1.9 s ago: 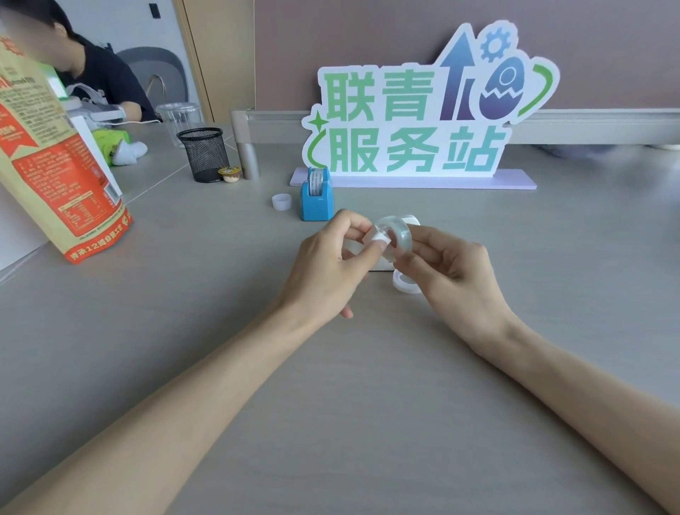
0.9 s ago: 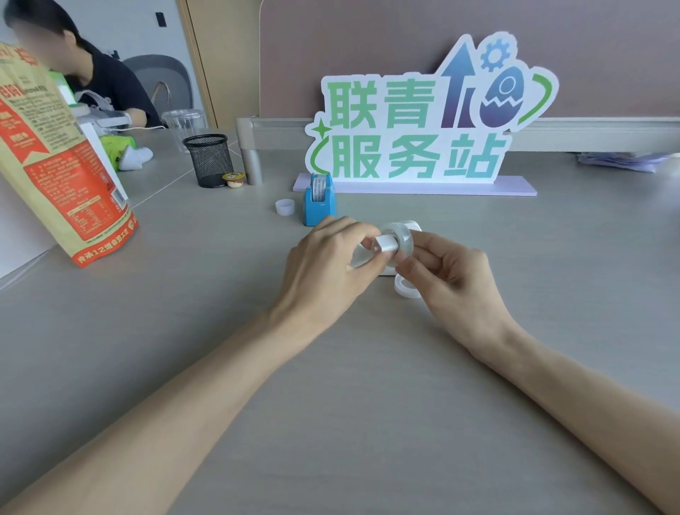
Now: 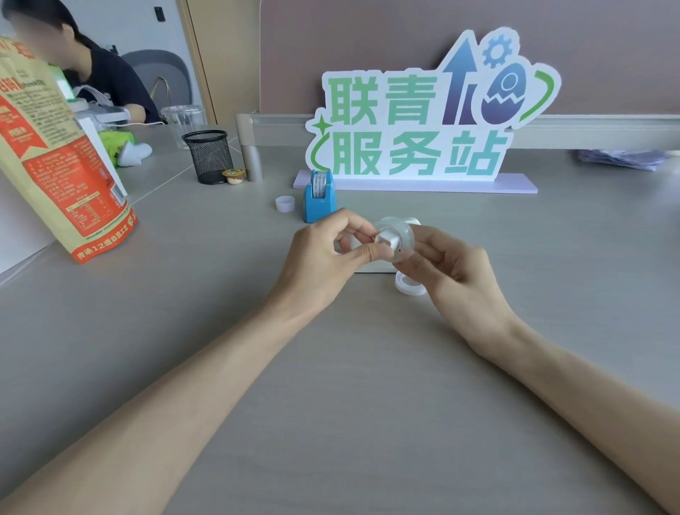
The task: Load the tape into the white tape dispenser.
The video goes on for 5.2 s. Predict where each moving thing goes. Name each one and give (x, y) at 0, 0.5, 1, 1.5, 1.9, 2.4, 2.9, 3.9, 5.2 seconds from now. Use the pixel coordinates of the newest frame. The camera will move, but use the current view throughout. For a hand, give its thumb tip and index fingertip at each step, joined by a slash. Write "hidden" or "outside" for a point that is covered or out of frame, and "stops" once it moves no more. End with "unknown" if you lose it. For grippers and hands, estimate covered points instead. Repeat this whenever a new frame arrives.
clear tape roll: (393, 238) (397, 243) (393, 248) (393, 253) (395, 251) (402, 243) (400, 241) (399, 246) (403, 225)
white plastic tape spindle: (388, 240) (397, 245) (394, 250) (394, 253) (396, 251) (399, 250) (399, 246) (399, 248) (404, 229)
left hand: (392, 245)/(377, 238) (384, 248)/(388, 240) (390, 255)/(384, 252) (388, 258)/(381, 255) (391, 255)/(382, 253) (376, 238)/(380, 241) (367, 235)/(372, 243) (364, 220)/(363, 223) (357, 222)/(368, 212)
right hand: (395, 248)/(381, 241) (391, 257)/(391, 243) (393, 260)/(387, 248) (394, 262)/(387, 251) (395, 258)/(389, 248) (398, 260)/(400, 235) (396, 257)/(400, 236) (405, 246)/(419, 240) (429, 230)/(406, 204)

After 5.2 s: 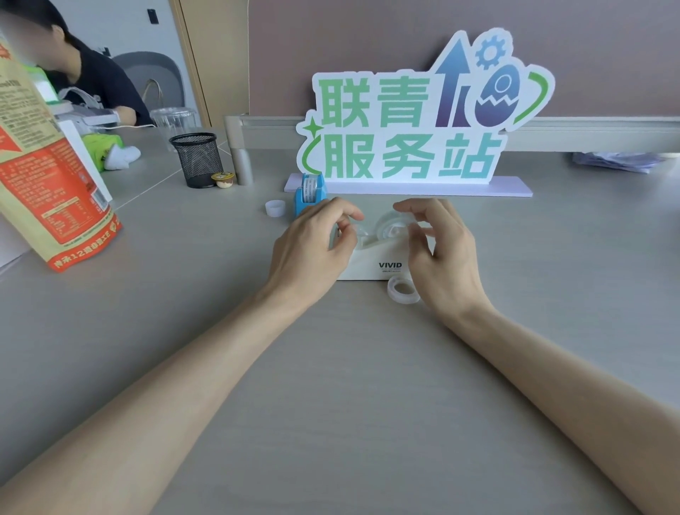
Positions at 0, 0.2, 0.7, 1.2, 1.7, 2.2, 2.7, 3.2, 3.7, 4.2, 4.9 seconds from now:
left hand: (347, 227)/(359, 217) (347, 226)/(361, 221) (350, 225)/(359, 208) (346, 224)/(352, 206) (335, 218)/(338, 204) (303, 216)/(305, 205) (307, 236)/(308, 231) (313, 250)/(322, 243) (304, 205)/(329, 252) (325, 236)/(324, 253) (327, 243)/(326, 245)
right hand: (422, 236)/(398, 210) (424, 236)/(400, 210) (419, 229)/(397, 213) (411, 234)/(396, 225) (406, 240)/(393, 218) (409, 237)/(398, 214) (409, 239)/(397, 217) stops

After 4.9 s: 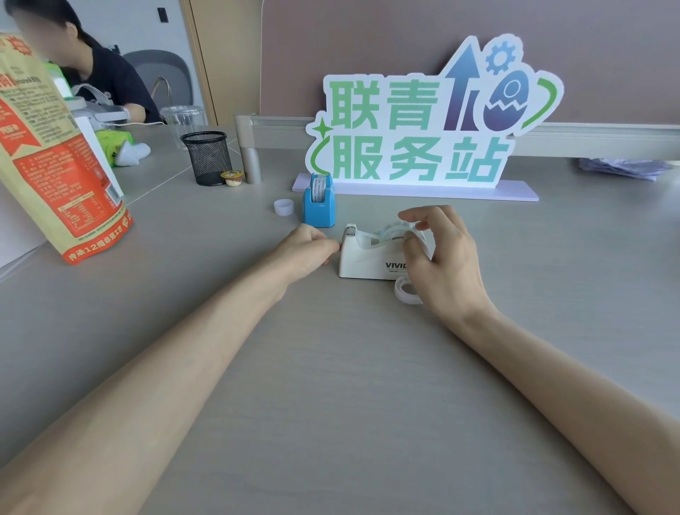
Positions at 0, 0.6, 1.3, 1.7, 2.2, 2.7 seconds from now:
clear tape roll: (398, 235) (398, 235) (384, 233) (382, 212) (382, 190) (381, 189)
white tape dispenser: (384, 258) (385, 257) (382, 249) (381, 229) (382, 205) (380, 205)
left hand: (336, 243)/(334, 244) (332, 257)/(337, 259) (359, 233)/(345, 262) (384, 242)/(377, 225) (381, 213)/(362, 219) (351, 247)/(359, 235)
right hand: (415, 237)/(401, 217) (417, 231)/(409, 214) (394, 259)/(401, 242) (393, 236)/(394, 215) (406, 221)/(404, 215) (405, 306)/(406, 269)

